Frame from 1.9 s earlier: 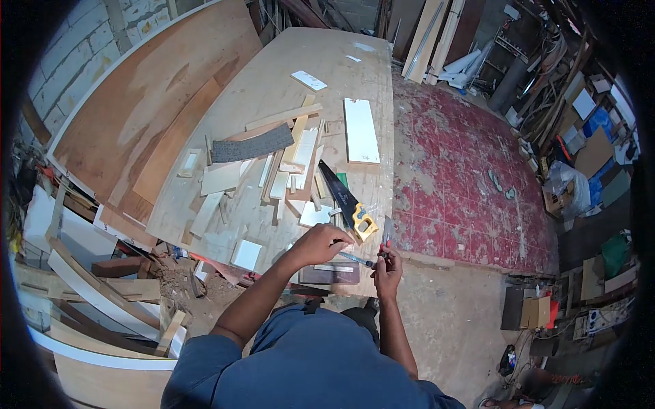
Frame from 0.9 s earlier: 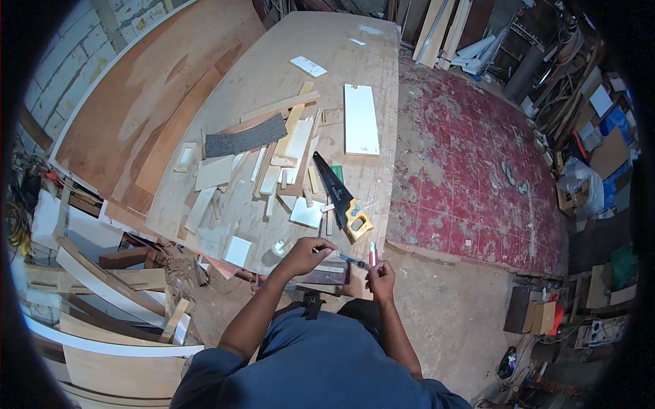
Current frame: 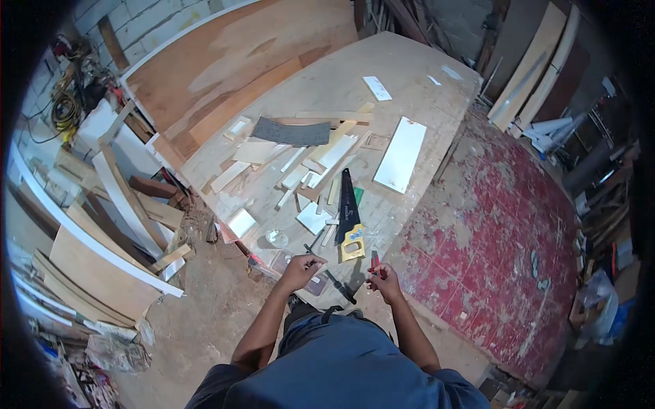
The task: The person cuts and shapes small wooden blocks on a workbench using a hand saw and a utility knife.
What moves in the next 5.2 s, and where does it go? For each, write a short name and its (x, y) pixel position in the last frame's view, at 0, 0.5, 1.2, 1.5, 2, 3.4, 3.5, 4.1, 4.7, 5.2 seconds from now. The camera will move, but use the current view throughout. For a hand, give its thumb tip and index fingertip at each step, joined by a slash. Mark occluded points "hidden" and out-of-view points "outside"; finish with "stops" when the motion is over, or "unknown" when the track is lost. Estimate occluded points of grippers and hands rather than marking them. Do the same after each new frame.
red utility knife: (376, 265) (366, 254) (389, 271) (386, 274) (335, 243) (273, 170) stops
maroon sanding block: (311, 283) (311, 283) (311, 283) (311, 283) (311, 283) (311, 283) (311, 283) (311, 282) (323, 265) (327, 243)
small plywood block: (313, 264) (304, 265) (327, 265) (318, 264) (265, 248) (335, 269) (336, 270) (346, 264) (343, 252) (325, 252)
thin pale wood strip: (314, 279) (314, 279) (314, 279) (314, 279) (314, 279) (314, 279) (314, 279) (306, 252) hidden hidden
left hand: (320, 265)/(324, 263) (310, 264)/(315, 261) (335, 266)/(339, 263) (324, 265)/(328, 262) (272, 248)/(275, 246) (305, 273)/(315, 267) (301, 274)/(311, 269) (298, 283)/(315, 264) (322, 265)/(324, 249) (317, 221)/(336, 230)
right hand: (369, 276)/(374, 270) (366, 268)/(372, 264) (387, 283)/(387, 278) (381, 286)/(385, 283) (325, 260)/(328, 257) (333, 273)/(334, 271) (335, 274)/(336, 272) (342, 264)/(349, 265) (338, 252)/(353, 249) (331, 258)/(334, 256)

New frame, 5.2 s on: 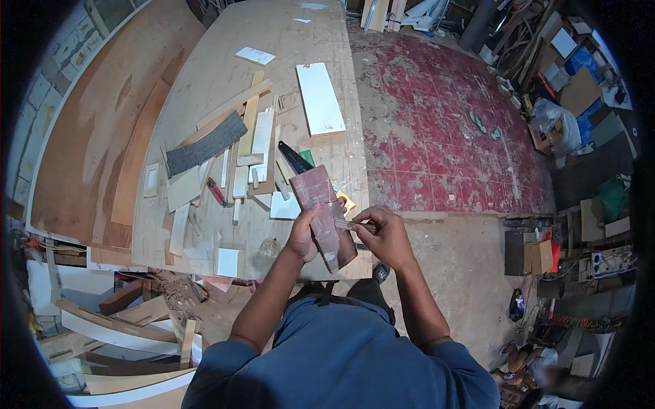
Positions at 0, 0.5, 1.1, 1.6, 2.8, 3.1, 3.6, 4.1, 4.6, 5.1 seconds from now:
maroon sanding block: (323, 218) (325, 228) (320, 231) (330, 236) (308, 220) (299, 214) (335, 234) (331, 260) stops
small plywood block: (350, 225) (353, 238) (347, 252) (352, 231) (348, 213) (346, 217) (361, 231) (351, 263) (330, 259) (327, 264)
left hand: (317, 204)/(337, 198) (312, 210)/(336, 207) (305, 210)/(330, 210) (313, 217)/(341, 219) (303, 258)/(307, 201) (307, 241)/(304, 207) (321, 218)/(321, 216) (322, 252)/(308, 232) (326, 277)/(321, 242) (325, 274)/(319, 244)
right hand: (360, 226)/(361, 222) (340, 246)/(341, 234) (336, 258)/(335, 250) (341, 239)/(339, 230) (333, 218)/(333, 211) (330, 219)/(329, 216) (351, 231)/(351, 227) (345, 266)/(350, 261) (326, 263)/(326, 256) (324, 267)/(324, 261)

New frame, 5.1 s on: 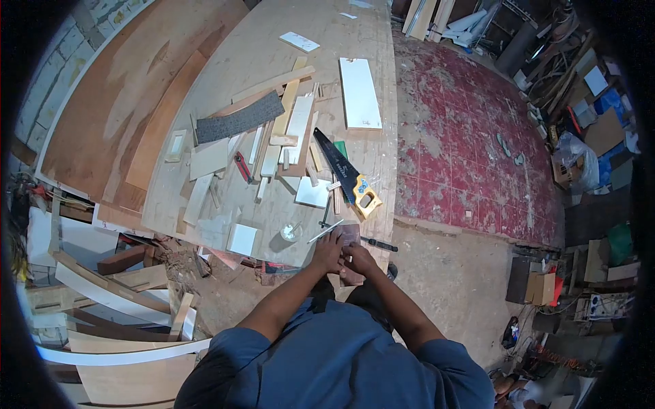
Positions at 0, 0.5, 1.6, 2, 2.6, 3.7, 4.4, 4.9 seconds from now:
small plywood block: (346, 257) (346, 246) (450, 224) (472, 238) (454, 225) (426, 286) (387, 263) hidden
thin pale wood strip: (325, 231) (325, 231) (325, 231) (325, 231) (325, 231) (342, 223) (366, 255) (371, 284)
left hand: (341, 266)/(342, 235) (340, 269)/(341, 235) (344, 268)/(348, 236) (340, 259)/(344, 233) (342, 269)/(345, 239) (334, 233)/(334, 231) (360, 255)/(365, 250) (366, 270)/(371, 266)
right hand: (342, 259)/(344, 252) (344, 251)/(343, 243) (425, 224)/(444, 213) (449, 236)/(468, 227) (438, 220)/(435, 224) (417, 288)/(418, 283) (383, 261)/(383, 244) (354, 291)/(367, 248)

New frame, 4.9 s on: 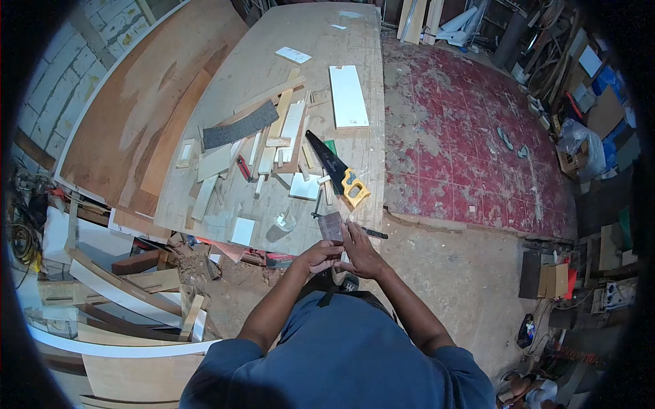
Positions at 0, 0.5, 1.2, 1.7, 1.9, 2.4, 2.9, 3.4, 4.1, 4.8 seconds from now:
small plywood block: hidden hidden (344, 248) (335, 236) (335, 235) (336, 235) (336, 236) (336, 242) hidden hidden
thin pale wood strip: (345, 256) (340, 258) (339, 250) (331, 238) (332, 237) (333, 238) (334, 239) (334, 244) hidden hidden
left hand: (344, 245)/(351, 243) (338, 253)/(346, 249) (329, 244)/(336, 243) (320, 239)/(323, 232) (322, 240)/(323, 233) (326, 241)/(324, 235) (326, 240)/(325, 236) (332, 248)/(327, 238) (333, 251)/(332, 251) (326, 247)/(326, 248)
right hand: (334, 267)/(344, 224) (342, 273)/(339, 232) (358, 253)/(354, 243) (349, 245)/(345, 231) (349, 243)/(346, 229) (349, 243)/(347, 230) (351, 244)/(348, 231) (351, 248)/(349, 240) (342, 255)/(342, 245) (339, 245)/(346, 244)

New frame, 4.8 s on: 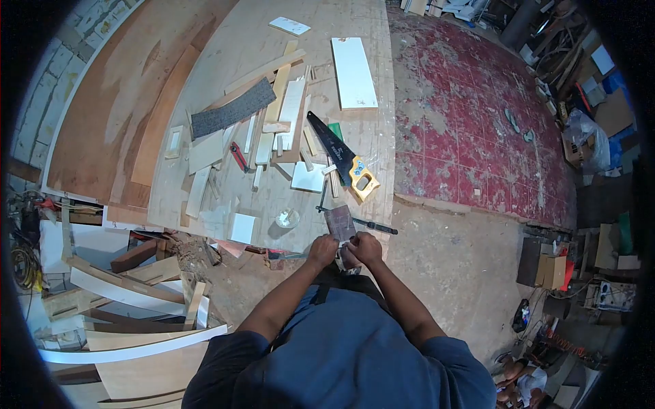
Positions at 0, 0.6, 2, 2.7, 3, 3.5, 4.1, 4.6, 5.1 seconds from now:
thin black pen: (323, 193) (323, 193) (362, 234) (353, 248) (356, 248) (356, 247) (356, 245) (357, 246) (361, 255)
right hand: (348, 245)/(355, 243) (347, 242)/(353, 240) (360, 242)/(358, 238) (355, 257)/(354, 247) (358, 257)/(357, 246) (361, 256)/(357, 248) (360, 254)/(355, 245) (360, 255)/(355, 245) (364, 262)/(358, 252)

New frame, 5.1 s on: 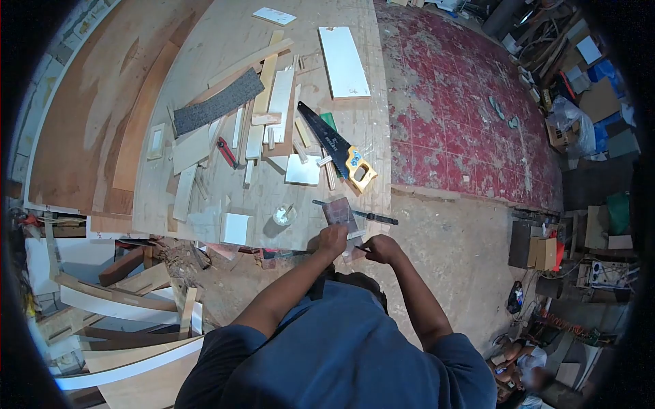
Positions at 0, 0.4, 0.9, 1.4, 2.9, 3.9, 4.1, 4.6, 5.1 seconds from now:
small plywood block: hidden hidden (360, 225) (382, 225) (430, 227) (425, 227) (424, 226) (396, 209) (370, 194)
thin pale wood strip: (354, 234) (354, 234) (353, 236) (363, 225) (407, 238) (417, 240) (405, 242) (391, 240) (349, 250)
thin black pen: (363, 248) (359, 243) (371, 228) (387, 218) (432, 218) (432, 228) (432, 229) (412, 256) hidden
left hand: (344, 233)/(342, 235) (344, 232)/(342, 234) (340, 238)/(343, 233) (351, 233)/(350, 225) (390, 249)/(391, 239) (401, 252)/(403, 241) (397, 250)/(398, 241) (376, 253)/(375, 243) (338, 262)/(336, 252)
right hand: (368, 255)/(361, 245) (363, 251)/(359, 243) (367, 232)/(370, 224) (380, 223)/(382, 219) (410, 233)/(418, 231) (425, 234)/(422, 234) (430, 232)/(424, 234) (409, 239)/(402, 240) (362, 203)/(364, 194)

